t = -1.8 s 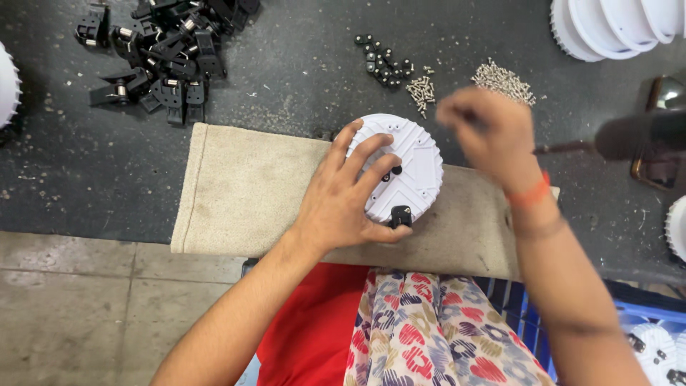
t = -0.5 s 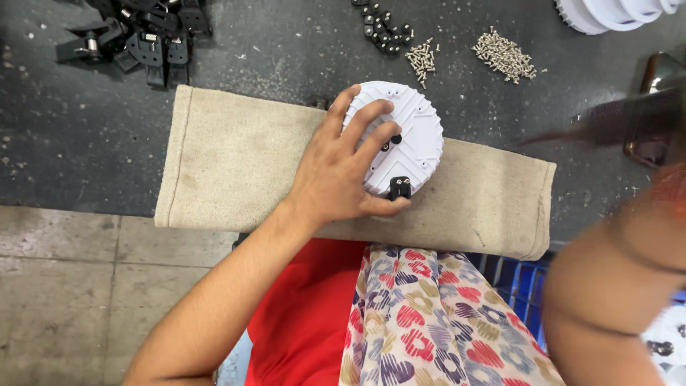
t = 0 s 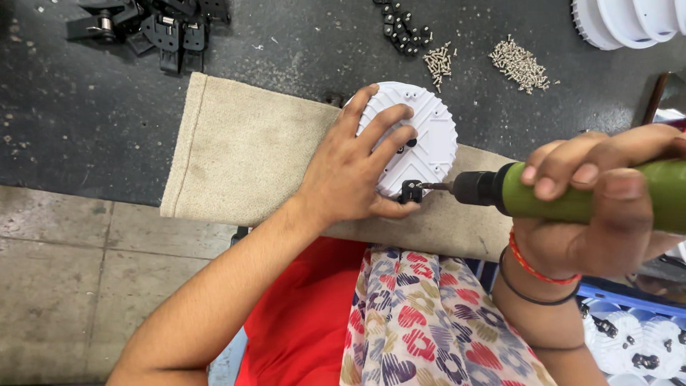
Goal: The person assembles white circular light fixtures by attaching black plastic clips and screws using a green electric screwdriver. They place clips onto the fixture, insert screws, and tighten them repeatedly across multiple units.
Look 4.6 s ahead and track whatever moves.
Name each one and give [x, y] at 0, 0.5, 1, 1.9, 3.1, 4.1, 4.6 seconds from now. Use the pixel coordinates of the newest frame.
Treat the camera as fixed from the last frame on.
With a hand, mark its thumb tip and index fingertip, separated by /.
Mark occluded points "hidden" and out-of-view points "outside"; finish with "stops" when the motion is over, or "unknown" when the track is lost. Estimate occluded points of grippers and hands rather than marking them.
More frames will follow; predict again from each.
white round light fixture housing: [401, 139] [401, 141] [401, 139] [402, 139] [385, 113] [394, 145] [401, 147]
green electric screwdriver: [573, 193] [582, 190] [576, 183] [582, 193] [629, 154] [621, 181] [596, 187]
black plastic spring clip: [411, 192] [411, 192] [413, 189] [417, 191] [371, 152] [393, 187] [403, 189]
left hand: [412, 198]/[411, 129] [412, 199]/[412, 131] [413, 197]/[413, 129] [417, 200]/[414, 132] [372, 164]/[355, 156] [394, 195]/[392, 227] [403, 198]/[401, 230]
right hand: [625, 179]/[662, 139] [577, 180]/[628, 151] [620, 169]/[655, 141] [567, 184]/[624, 152] outside outside/[646, 156] outside/[638, 161]

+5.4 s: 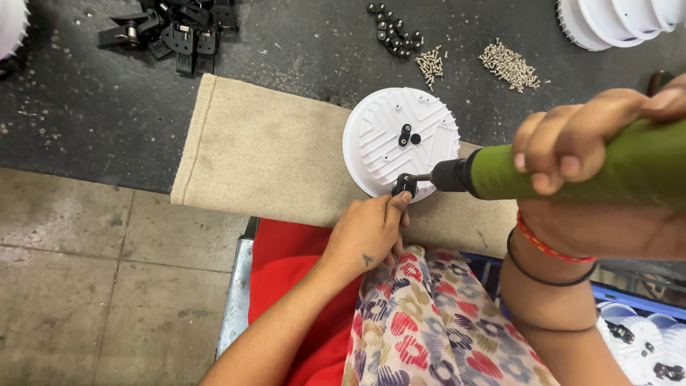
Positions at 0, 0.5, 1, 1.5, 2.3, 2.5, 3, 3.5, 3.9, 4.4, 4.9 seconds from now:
green electric screwdriver: [579, 172] [560, 177] [588, 162] [623, 123] outside stops
black plastic spring clip: [405, 186] [409, 187] [405, 185] [400, 190] [400, 191] [396, 193] [395, 197] [399, 192] stops
left hand: [407, 194]/[403, 229] [409, 194]/[403, 230] [403, 194]/[397, 230] [398, 199]/[392, 231] [395, 201]/[389, 230] [394, 201]/[389, 234] [394, 204]/[391, 237] [397, 201]/[393, 233] [396, 200]/[392, 231] [398, 199]/[396, 228] [396, 200]/[392, 234]
right hand: outside/[645, 121] outside/[628, 129] [679, 161]/[655, 108] [422, 194]/[412, 177] [428, 147]/[433, 134] [453, 74]/[457, 60] [541, 85]/[540, 81] [526, 91]/[528, 88] [414, 192]/[416, 180] [462, 190]/[445, 172] [535, 81]/[536, 78]

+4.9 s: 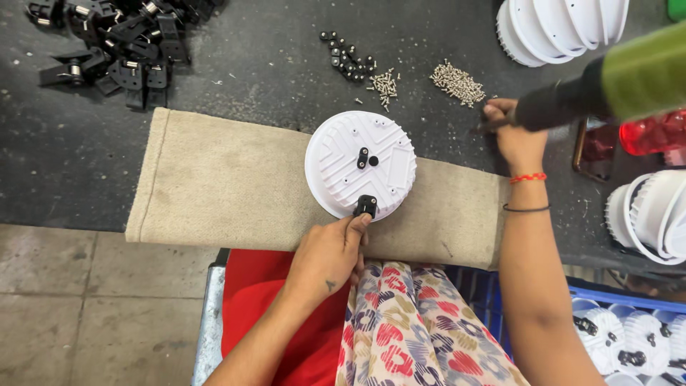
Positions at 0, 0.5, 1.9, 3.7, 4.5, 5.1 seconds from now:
green electric screwdriver: [616, 84] [616, 84] [616, 84] hidden [523, 189] [519, 186]
black plastic spring clip: [366, 206] [367, 206] [367, 208] [371, 200] [377, 199] [380, 200]
right hand: [485, 95]/[486, 92] [475, 85]/[480, 81] [375, 204]/[375, 194] unknown

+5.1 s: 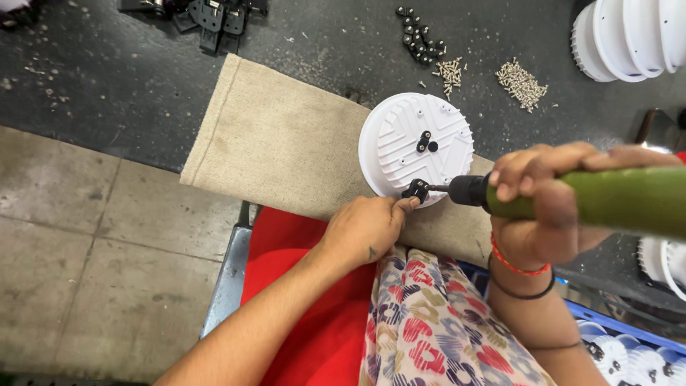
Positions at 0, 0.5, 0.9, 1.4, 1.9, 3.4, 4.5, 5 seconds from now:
white round light fixture housing: [416, 150] [418, 152] [419, 151] [419, 151] [417, 150] [415, 149] [384, 150] [399, 163]
green electric screwdriver: [590, 197] [592, 199] [595, 200] [598, 201] [596, 205] [581, 208] outside outside
black plastic spring clip: [417, 191] [414, 189] [412, 189] [415, 190] [415, 190] [416, 192] [403, 103] [422, 97]
left hand: [410, 197]/[396, 227] [407, 196]/[390, 235] [404, 197]/[387, 235] [406, 197]/[390, 237] [409, 197]/[397, 232] [413, 199]/[400, 225] [426, 98]/[398, 89] [362, 187]/[348, 113]

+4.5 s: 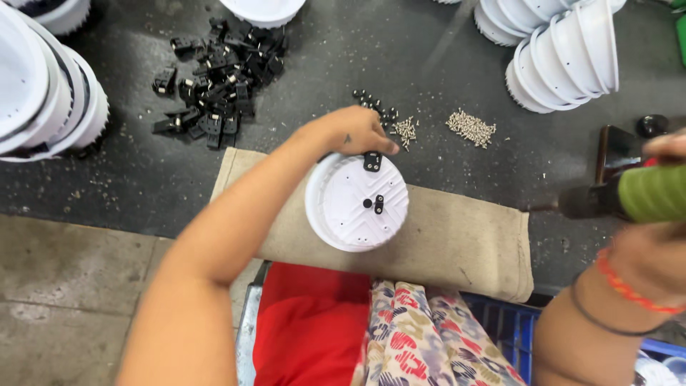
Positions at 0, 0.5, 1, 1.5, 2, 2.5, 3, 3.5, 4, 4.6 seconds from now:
white round light fixture housing: [357, 200] [367, 208] [374, 198] stops
green electric screwdriver: [638, 195] [614, 117] stops
black plastic spring clip: hidden hidden hidden hidden [211, 127] [208, 128] [328, 170] [324, 154] [330, 153] [330, 153]
left hand: [397, 153]/[374, 148] [352, 235]/[331, 175] [370, 213]/[345, 164] [362, 198]/[342, 163] [219, 144]/[217, 134] [223, 130]/[200, 117] [327, 189]/[316, 172] [325, 162]/[310, 149] [309, 148]/[299, 130] [292, 154]/[289, 138]
right hand: outside/[674, 170] [484, 208]/[466, 206] [410, 174]/[407, 177] [409, 178]/[407, 179] [409, 175]/[407, 177] [422, 179]/[418, 180] [427, 197]/[423, 193] [414, 193]/[415, 191] [414, 189]/[414, 188] [462, 219]/[470, 205]

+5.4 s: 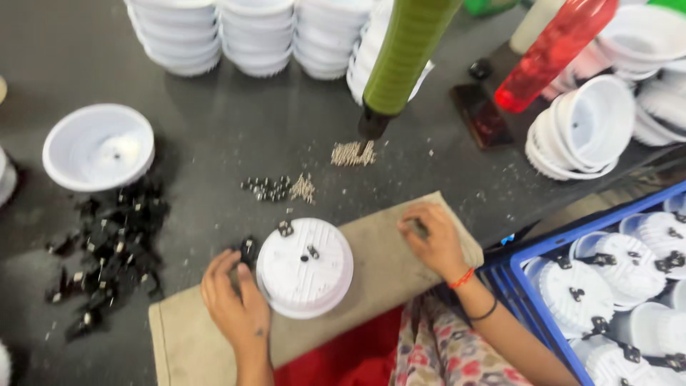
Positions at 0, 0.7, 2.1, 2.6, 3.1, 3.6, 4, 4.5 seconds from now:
green electric screwdriver: [405, 56] [462, 153] [436, 199] [425, 185] [453, 174] [427, 147] [404, 125] [375, 96]
black plastic spring clip: [249, 251] [249, 251] [249, 251] [249, 251] [246, 248] [177, 290] [180, 290] [312, 318]
left hand: [244, 269]/[238, 258] [257, 266]/[254, 255] [260, 262]/[259, 250] [244, 266]/[242, 252] [266, 245]/[238, 231] [199, 289]/[183, 289] [199, 296]/[189, 282] [322, 337]/[314, 306]
right hand: [404, 225]/[408, 216] [411, 162]/[423, 137] [358, 229]/[374, 198] [346, 232]/[364, 207] [418, 201]/[419, 176] [389, 271]/[379, 262] [379, 275]/[369, 273] [335, 330]/[319, 297]

